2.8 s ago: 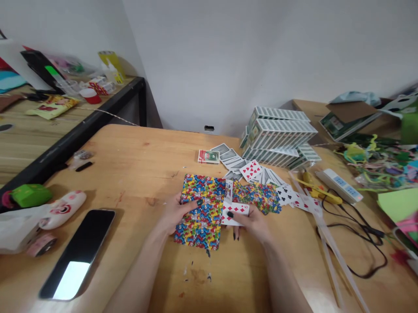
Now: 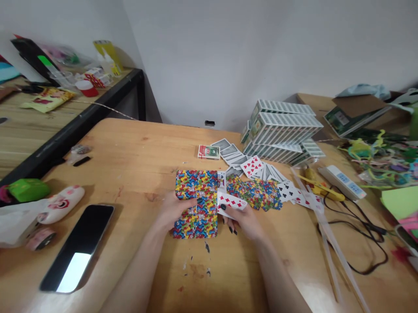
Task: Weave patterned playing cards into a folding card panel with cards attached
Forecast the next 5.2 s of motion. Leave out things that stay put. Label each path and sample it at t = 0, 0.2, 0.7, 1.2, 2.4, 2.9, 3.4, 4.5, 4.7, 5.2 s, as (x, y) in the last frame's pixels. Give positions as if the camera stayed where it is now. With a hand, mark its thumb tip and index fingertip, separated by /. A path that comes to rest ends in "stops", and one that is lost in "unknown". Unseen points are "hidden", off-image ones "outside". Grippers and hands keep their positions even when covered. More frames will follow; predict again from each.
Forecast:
multicolored woven card panel: (197, 203) (196, 205) (199, 210) (196, 207) hidden hidden hidden (191, 214) (192, 216) (196, 215)
red diamonds playing card: (232, 204) (231, 206) (233, 211) (231, 206) (218, 249) (210, 236) (209, 242) (223, 250) (230, 246) (227, 245)
right hand: (225, 208)/(226, 220) (224, 209)/(226, 222) (226, 215)/(230, 222) (224, 208)/(227, 214) (232, 234)/(207, 204) (222, 221)/(196, 197) (217, 223)/(190, 203) (228, 233)/(202, 216) (231, 231)/(210, 220) (229, 231)/(212, 222)

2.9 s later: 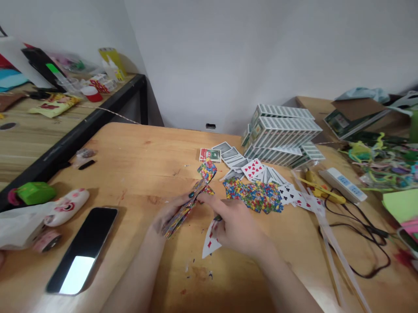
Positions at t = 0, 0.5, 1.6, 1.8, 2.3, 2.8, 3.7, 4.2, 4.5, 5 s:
multicolored woven card panel: hidden hidden (194, 217) (194, 218) (198, 218) (198, 220) (192, 203) (191, 199) (191, 199) (194, 204)
red diamonds playing card: (212, 238) (211, 244) (225, 253) (232, 249) (229, 247) (232, 245) (244, 204) (237, 193) (228, 195) (228, 204)
right hand: (223, 224)/(199, 200) (219, 226)/(193, 206) (230, 236)/(204, 219) (233, 233)/(212, 222) (231, 233)/(214, 225) (233, 232)/(220, 229) (243, 214)/(233, 211) (237, 200)/(236, 198) (227, 199)/(231, 196) (225, 209)/(229, 211)

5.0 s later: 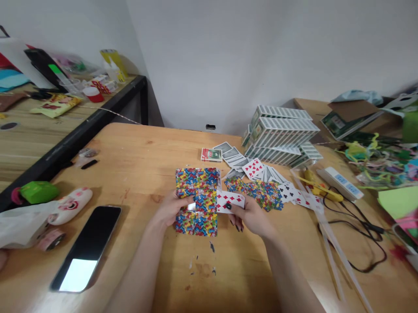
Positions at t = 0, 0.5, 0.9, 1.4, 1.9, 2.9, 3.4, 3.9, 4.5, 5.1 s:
multicolored woven card panel: (197, 202) (198, 204) (200, 202) (202, 203) (203, 204) (210, 205) (209, 206) (208, 206) stops
left hand: (197, 200)/(195, 193) (199, 201)/(199, 195) (202, 200)/(199, 194) (204, 200)/(201, 196) (205, 201)/(204, 197) (209, 203)/(208, 201) (211, 203)/(209, 198) (209, 203)/(207, 198) stops
right hand: (228, 206)/(231, 208) (227, 209)/(228, 209) (222, 204)/(227, 213) (226, 204)/(230, 209) (224, 204)/(228, 214) (232, 195)/(230, 193) (241, 191)/(236, 194) (229, 202)/(228, 195) (230, 204)/(229, 198) (239, 194)/(236, 196)

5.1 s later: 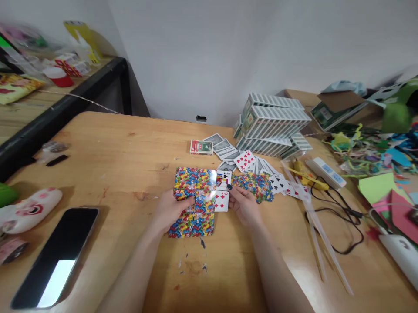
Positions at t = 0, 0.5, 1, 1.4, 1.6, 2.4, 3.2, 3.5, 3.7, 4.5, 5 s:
red diamonds playing card: (219, 201) (221, 203) (222, 205) (220, 202) (218, 202) (219, 200) (220, 207) (220, 208) (221, 209) (221, 204) (220, 203)
left hand: (196, 199)/(193, 195) (198, 200)/(196, 195) (199, 200)/(196, 195) (197, 199)/(194, 195) (196, 199)/(193, 194) (195, 198)/(194, 192) (196, 205)/(196, 200) (197, 206)/(197, 200) (197, 208)/(197, 200) (197, 202)/(195, 197) (197, 201)/(195, 197)
right hand: (230, 188)/(227, 190) (217, 202)/(216, 193) (219, 201)/(218, 192) (224, 194)/(221, 188) (225, 197)/(221, 192) (220, 203)/(218, 199) (216, 213)/(219, 211) (217, 214)/(225, 216) (218, 217)/(225, 216) (219, 210)/(217, 204) (226, 196)/(223, 194)

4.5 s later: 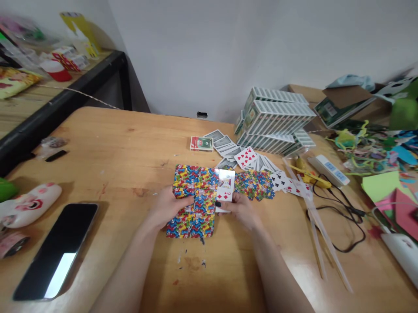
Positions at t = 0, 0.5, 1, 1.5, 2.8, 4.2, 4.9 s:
multicolored woven card panel: (195, 201) (195, 200) (193, 201) (193, 203) (197, 200) (203, 205) (202, 205)
left hand: (197, 199)/(195, 194) (196, 198)/(194, 194) (196, 199)/(195, 195) (196, 200)/(195, 194) (202, 196)/(199, 189) (207, 200)/(205, 193) (207, 199)/(206, 194)
right hand: (218, 207)/(216, 200) (226, 192)/(223, 191) (232, 190)/(229, 195) (232, 190)/(230, 197) (220, 199)/(214, 191) unknown

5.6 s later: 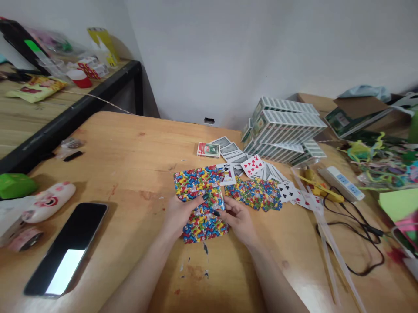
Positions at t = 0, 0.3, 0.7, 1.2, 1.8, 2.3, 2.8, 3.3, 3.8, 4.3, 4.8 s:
multicolored woven card panel: (201, 203) (201, 203) (201, 203) (202, 204) (205, 207) (205, 210) (207, 211) (208, 215) (207, 209) stops
red diamonds playing card: (217, 200) (215, 200) (214, 200) (216, 201) (220, 205) (219, 208) (221, 211) (224, 213) (224, 207) (227, 196) (223, 199)
left hand: (205, 198)/(202, 192) (205, 197)/(202, 190) (205, 198)/(202, 191) (208, 200)/(204, 193) (210, 204)/(207, 197) (212, 206)/(209, 198) (214, 208)/(211, 201) (216, 213)/(214, 204) (210, 203)/(208, 198) (203, 195)/(202, 193) (207, 198)/(208, 196)
right hand: (218, 214)/(213, 200) (218, 211)/(219, 195) (219, 211)/(214, 199) (217, 213)/(212, 201) (220, 219)/(221, 216) (220, 208)/(224, 220) (223, 204)/(220, 197) (231, 196)/(225, 195) (237, 193)/(227, 189) (228, 199)/(221, 191) (221, 211)/(219, 192)

